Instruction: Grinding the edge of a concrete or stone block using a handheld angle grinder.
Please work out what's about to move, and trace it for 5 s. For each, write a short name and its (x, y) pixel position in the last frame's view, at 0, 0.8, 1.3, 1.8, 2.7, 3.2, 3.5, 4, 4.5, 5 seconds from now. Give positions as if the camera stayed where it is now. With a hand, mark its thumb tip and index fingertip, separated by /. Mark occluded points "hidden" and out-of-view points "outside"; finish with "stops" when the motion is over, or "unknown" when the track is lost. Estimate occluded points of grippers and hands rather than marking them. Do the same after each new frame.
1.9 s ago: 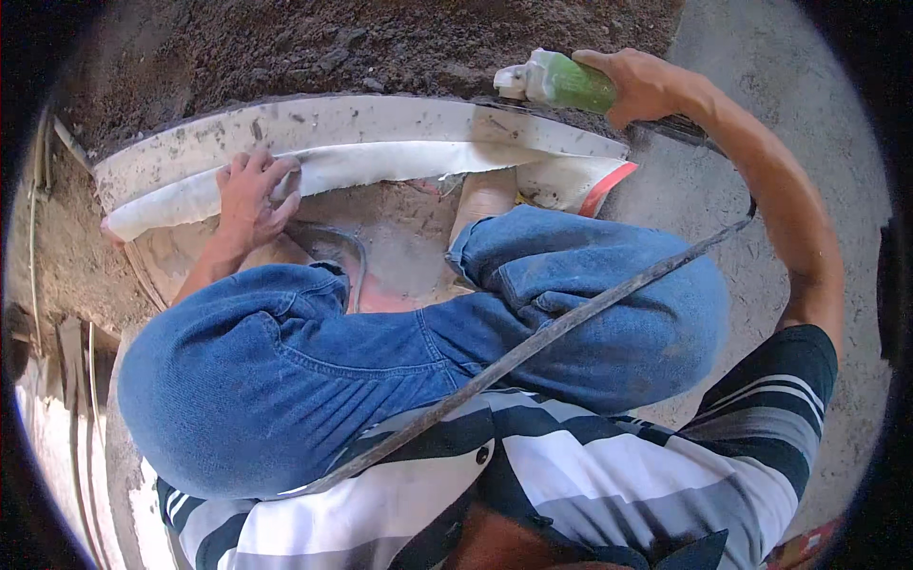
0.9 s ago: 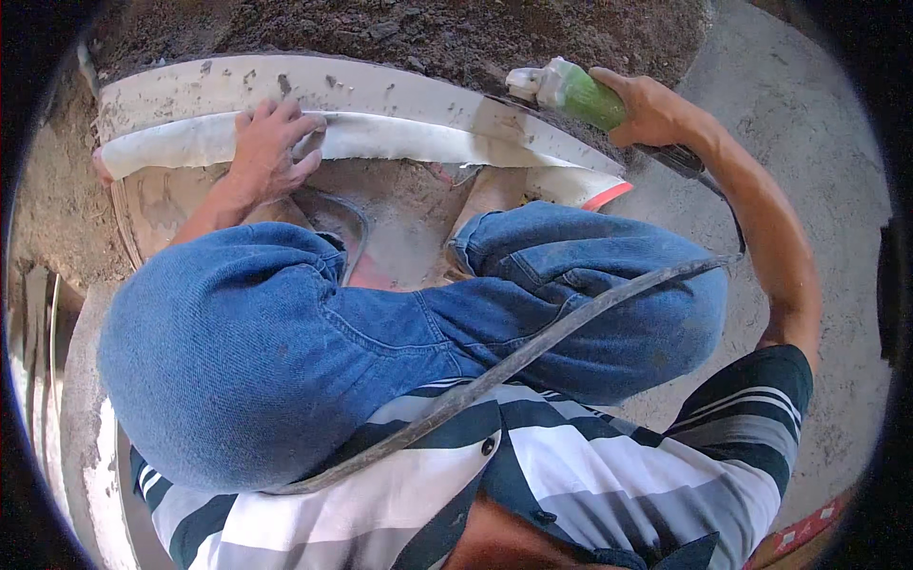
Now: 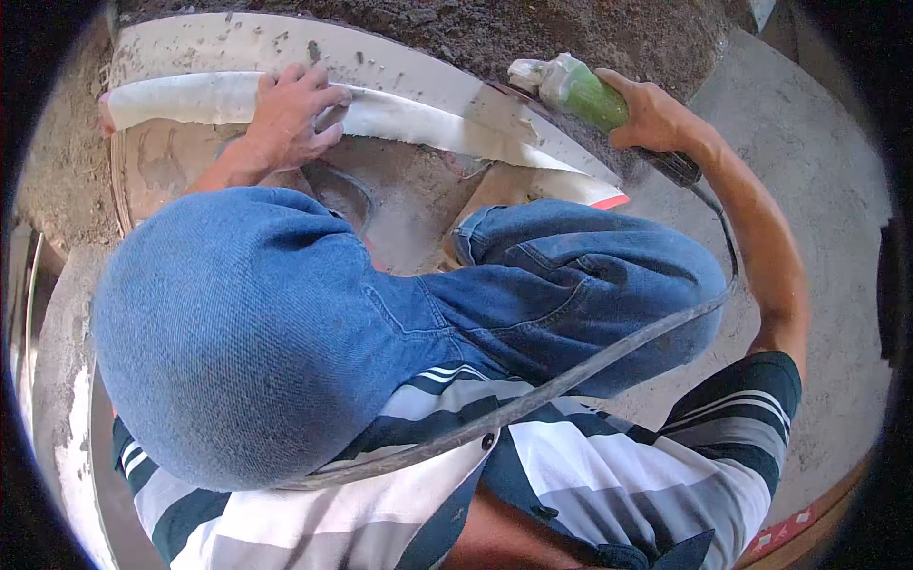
green corded angle grinder: (595, 101) (587, 92) (584, 86) (576, 79) (561, 63) (552, 56) (546, 51) (537, 44) (521, 31) (508, 21)
right hand: (621, 135)/(597, 69) (612, 124)/(588, 60) (607, 121)/(584, 55) (600, 112)/(576, 48) (587, 97)/(559, 36) (578, 88)/(549, 30) (572, 83)/(543, 22) (562, 77)/(533, 17) (545, 66)/(520, 6) (535, 57)/outside

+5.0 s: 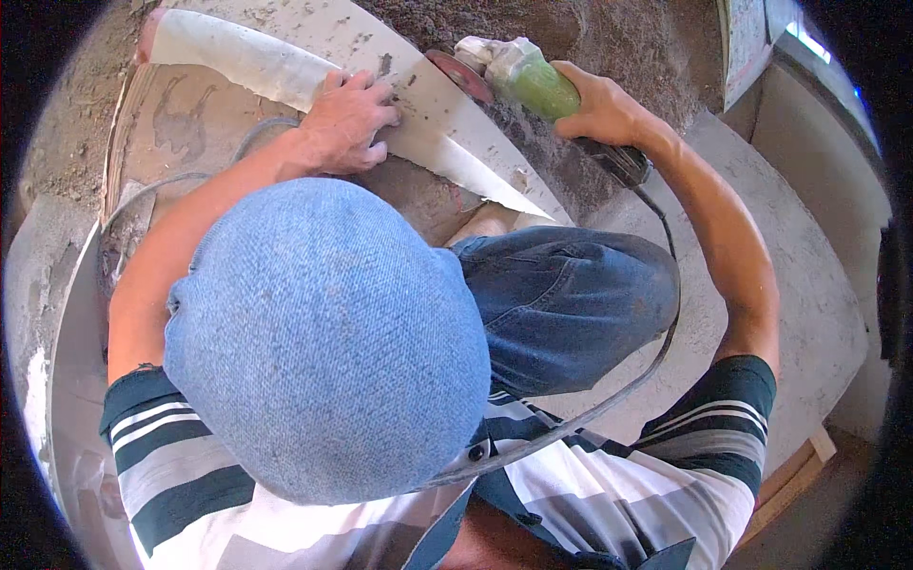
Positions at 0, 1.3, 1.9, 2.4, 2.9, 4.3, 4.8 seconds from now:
green corded angle grinder: (548, 91) (534, 70) (528, 58) (520, 47) (512, 35) hidden outside
right hand: (562, 127)/(550, 67) (551, 106)/(537, 46) (543, 96)/(530, 34) (537, 84)/(523, 20) (530, 72)/(514, 13) unknown

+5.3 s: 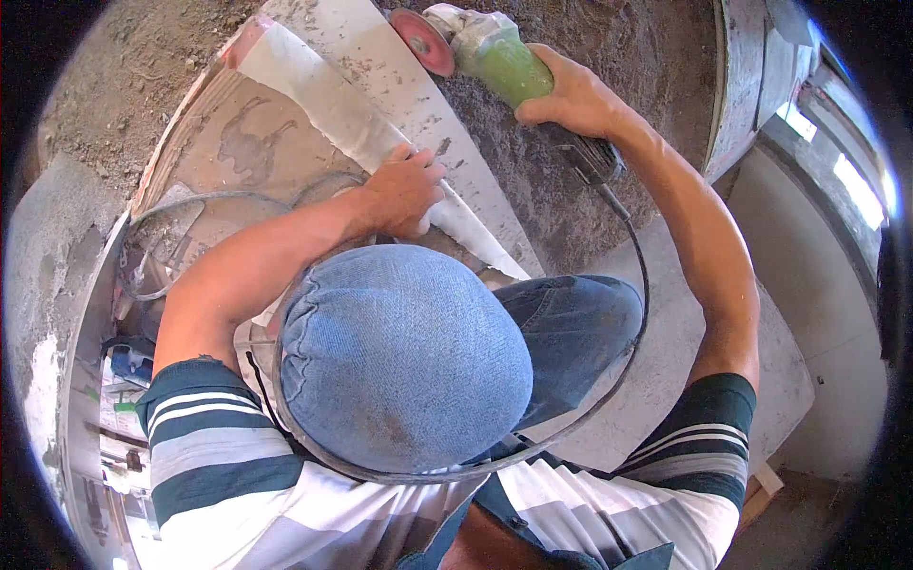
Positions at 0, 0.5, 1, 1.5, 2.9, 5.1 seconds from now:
green corded angle grinder: (516, 74) (511, 63) (503, 45) (495, 33) (478, 7) (646, 294)
left hand: (416, 222)/(427, 201) (416, 221)/(428, 202) (417, 222)/(427, 202) (418, 221)/(427, 204) (418, 222)/(426, 204) (433, 155)/(467, 129)
right hand: (521, 112)/(524, 52) (516, 99)/(519, 42) (509, 78)/(511, 24) (499, 64)/(502, 14) (482, 39)/outside (679, 294)/(677, 269)

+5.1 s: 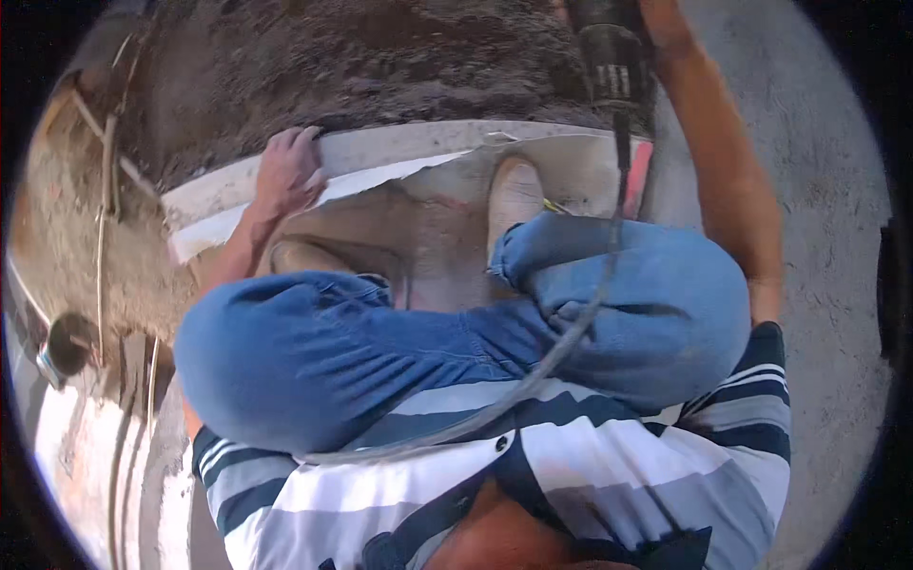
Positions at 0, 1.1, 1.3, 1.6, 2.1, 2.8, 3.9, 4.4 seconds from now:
green corded angle grinder: (599, 11) outside outside outside outside hidden hidden hidden
left hand: (320, 170)/(315, 130) (356, 184)/(365, 143) (357, 187)/(362, 147) (337, 190)/(333, 157) (250, 338)/(244, 286) unknown
right hand: outside (594, 11)/(576, 2) (564, 3)/(540, 4) outside/(491, 9) outside unknown

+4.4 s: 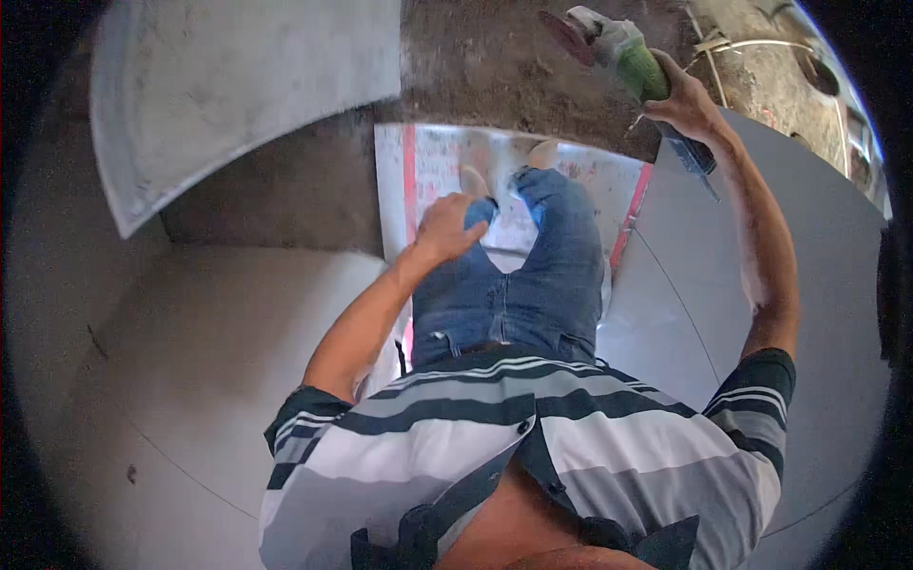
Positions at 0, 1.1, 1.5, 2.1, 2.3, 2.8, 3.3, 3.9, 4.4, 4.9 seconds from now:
green corded angle grinder: (639, 74) (557, 100) (560, 113) (575, 119) (573, 118) (566, 116) (562, 116) (555, 115) (549, 111) (534, 108)
left hand: (485, 225)/(474, 199) (479, 158)/(472, 140) stops
right hand: (649, 104)/(647, 53) (571, 114)/(558, 88) (575, 125)/(555, 101) (591, 129)/(571, 107) (591, 128)/(570, 106) (581, 127)/(563, 105) (576, 125)/(556, 104) (569, 125)/(549, 104) (562, 120)/(545, 101) (546, 117)/(530, 100)

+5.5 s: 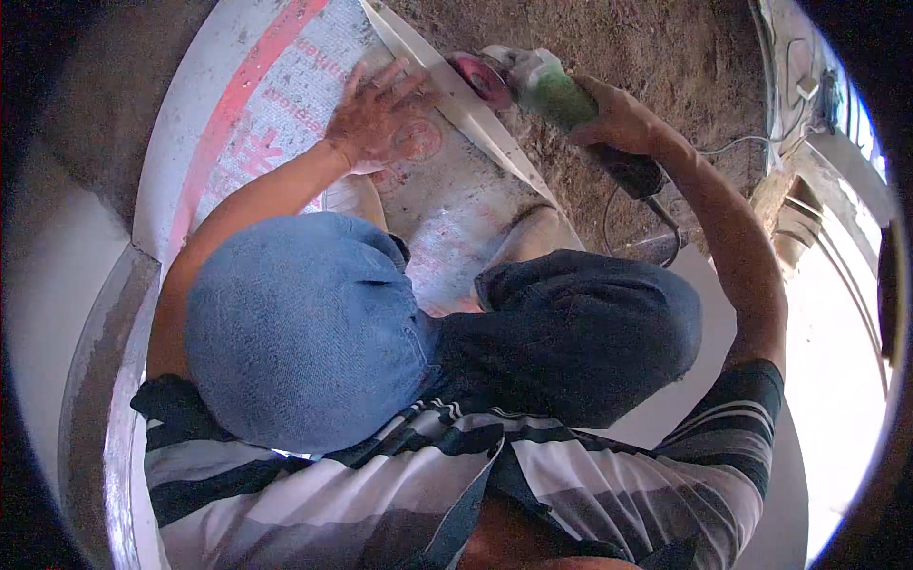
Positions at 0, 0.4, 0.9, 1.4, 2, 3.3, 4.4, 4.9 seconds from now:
green corded angle grinder: (564, 100) (548, 73) (522, 38) (499, 10) outside outside outside outside
right hand: (575, 138)/(563, 83) (562, 108)/(547, 61) (539, 74)/(530, 29) (513, 43)/outside (500, 24)/outside (474, 1)/outside outside outside

